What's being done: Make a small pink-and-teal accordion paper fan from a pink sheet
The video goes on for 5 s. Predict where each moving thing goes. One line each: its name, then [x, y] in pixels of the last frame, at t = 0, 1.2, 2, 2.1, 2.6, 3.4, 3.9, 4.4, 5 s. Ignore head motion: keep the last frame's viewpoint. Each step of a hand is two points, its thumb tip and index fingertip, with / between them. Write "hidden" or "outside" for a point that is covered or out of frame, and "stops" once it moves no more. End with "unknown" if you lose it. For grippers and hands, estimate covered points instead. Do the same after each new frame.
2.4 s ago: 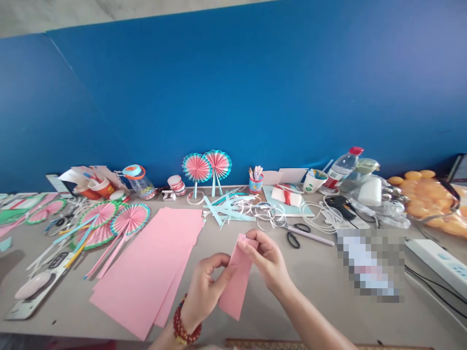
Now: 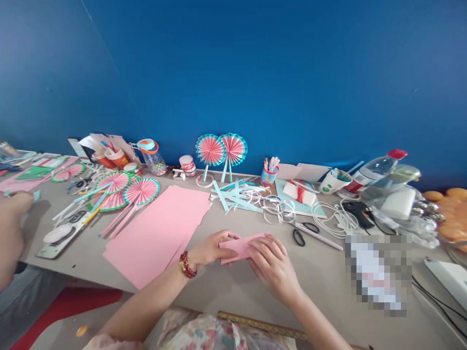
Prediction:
pleated pink paper with teal edges: [244, 248] [237, 249] [228, 247] [226, 247] [235, 250] [227, 245] stops
left hand: [240, 254]/[240, 240] [224, 254]/[225, 258] [221, 249]/[222, 248] [222, 249]/[222, 249] [219, 250]/[219, 252] [220, 242]/[218, 246] stops
right hand: [254, 258]/[246, 253] [253, 260]/[249, 260] [234, 252]/[236, 253] [231, 252]/[233, 252] [255, 258]/[252, 260] [236, 245]/[238, 247] stops

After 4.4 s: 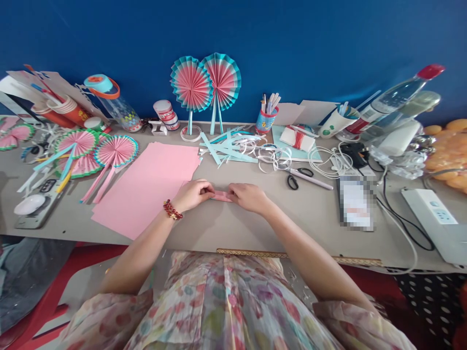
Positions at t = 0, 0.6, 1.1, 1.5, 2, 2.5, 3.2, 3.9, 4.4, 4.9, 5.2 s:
right hand: [229, 194]/[231, 196] [229, 194]/[231, 196] [230, 194]/[231, 196] [230, 195]/[231, 196] [230, 195]/[231, 197] [229, 194]/[231, 197] [230, 194]/[231, 197] [230, 195]/[231, 197] [230, 195]/[231, 196] [236, 196]/[237, 198] [244, 196]/[245, 199]

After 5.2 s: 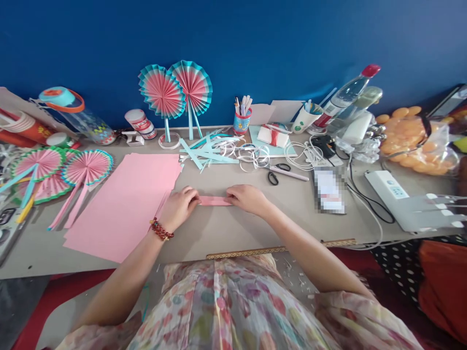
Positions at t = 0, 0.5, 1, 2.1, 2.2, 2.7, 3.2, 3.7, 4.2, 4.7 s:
pleated pink paper with teal edges: [214, 200] [214, 201] [215, 201] [216, 201] [221, 200] [220, 196] [218, 211] [219, 212] [222, 204] [217, 208]
left hand: [200, 199]/[198, 202] [200, 199]/[198, 201] [200, 199]/[198, 201] [202, 199]/[203, 199] [213, 208]/[218, 200] [208, 200]/[217, 199] [218, 209]/[220, 207] [221, 207]/[224, 216] [205, 204]/[207, 208] [199, 204]/[201, 203]
right hand: [229, 198]/[231, 201] [227, 199]/[232, 201] [226, 201]/[232, 201] [225, 203]/[232, 200] [226, 202]/[233, 199] [236, 210]/[235, 181] [231, 200]/[233, 193] [232, 199]/[235, 200] [243, 194]/[246, 198] [236, 201]/[239, 203]

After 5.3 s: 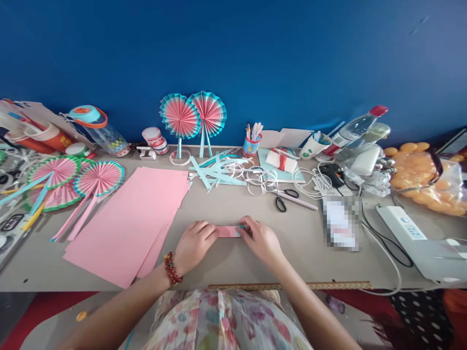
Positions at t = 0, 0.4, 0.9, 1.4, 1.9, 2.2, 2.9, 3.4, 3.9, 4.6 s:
pleated pink paper with teal edges: [225, 231] [221, 231] [217, 229] stops
left hand: [214, 238]/[219, 236] [210, 234]/[213, 235] [201, 230]/[203, 234] [200, 227]/[201, 229] [200, 226]/[197, 229] stops
right hand: [240, 227]/[241, 228] [233, 234]/[231, 235] [237, 233]/[232, 234] [235, 227]/[232, 230] [234, 226]/[234, 230] [234, 226]/[235, 230] [235, 225]/[234, 230] [235, 226]/[234, 230] [240, 225]/[242, 230] [240, 227]/[242, 231]

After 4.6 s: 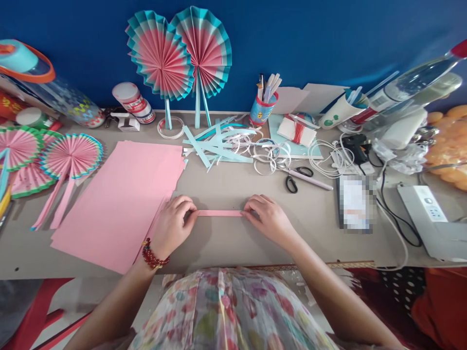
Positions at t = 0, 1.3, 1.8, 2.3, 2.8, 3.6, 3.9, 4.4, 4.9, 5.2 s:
left hand: [196, 210]/[196, 214] [196, 211]/[195, 214] [198, 210]/[195, 214] [196, 210]/[195, 214] [197, 211]/[194, 213] [196, 210]/[195, 207] [196, 210]/[195, 209] [198, 217]/[208, 216] [208, 229]/[219, 215] [209, 238]/[215, 214]
right hand: [245, 211]/[247, 215] [246, 210]/[248, 215] [245, 210]/[248, 215] [245, 210]/[248, 215] [245, 210]/[247, 214] [246, 210]/[246, 212] [247, 211]/[244, 212] [246, 216]/[235, 214] [245, 221]/[230, 214] [247, 226]/[233, 217]

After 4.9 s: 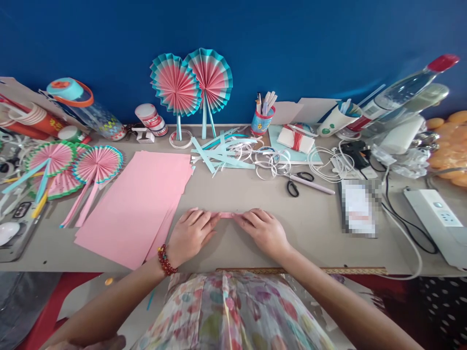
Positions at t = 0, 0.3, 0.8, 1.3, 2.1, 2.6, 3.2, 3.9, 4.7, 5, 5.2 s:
pleated pink paper with teal edges: [225, 215] [225, 215] [225, 214] [224, 215] [227, 215] [225, 217] [237, 223] [235, 229] [236, 234] [239, 234] [239, 230]
left hand: [212, 230]/[222, 216] [214, 239]/[219, 215] [224, 244]/[228, 216] [221, 243]/[221, 217] [215, 244]/[214, 215] [208, 223]/[211, 217] [229, 223]/[229, 227] [234, 229]/[235, 228] [224, 230]/[229, 233] [210, 231]/[217, 233] [218, 236]/[224, 224]
right hand: [248, 223]/[234, 216] [250, 227]/[236, 218] [245, 231]/[231, 218] [243, 232]/[229, 219] [261, 229]/[243, 214] [245, 219]/[243, 215] [242, 225]/[239, 217] [247, 227]/[244, 233] [245, 230]/[243, 229] [254, 235]/[251, 236] [252, 231]/[252, 237]

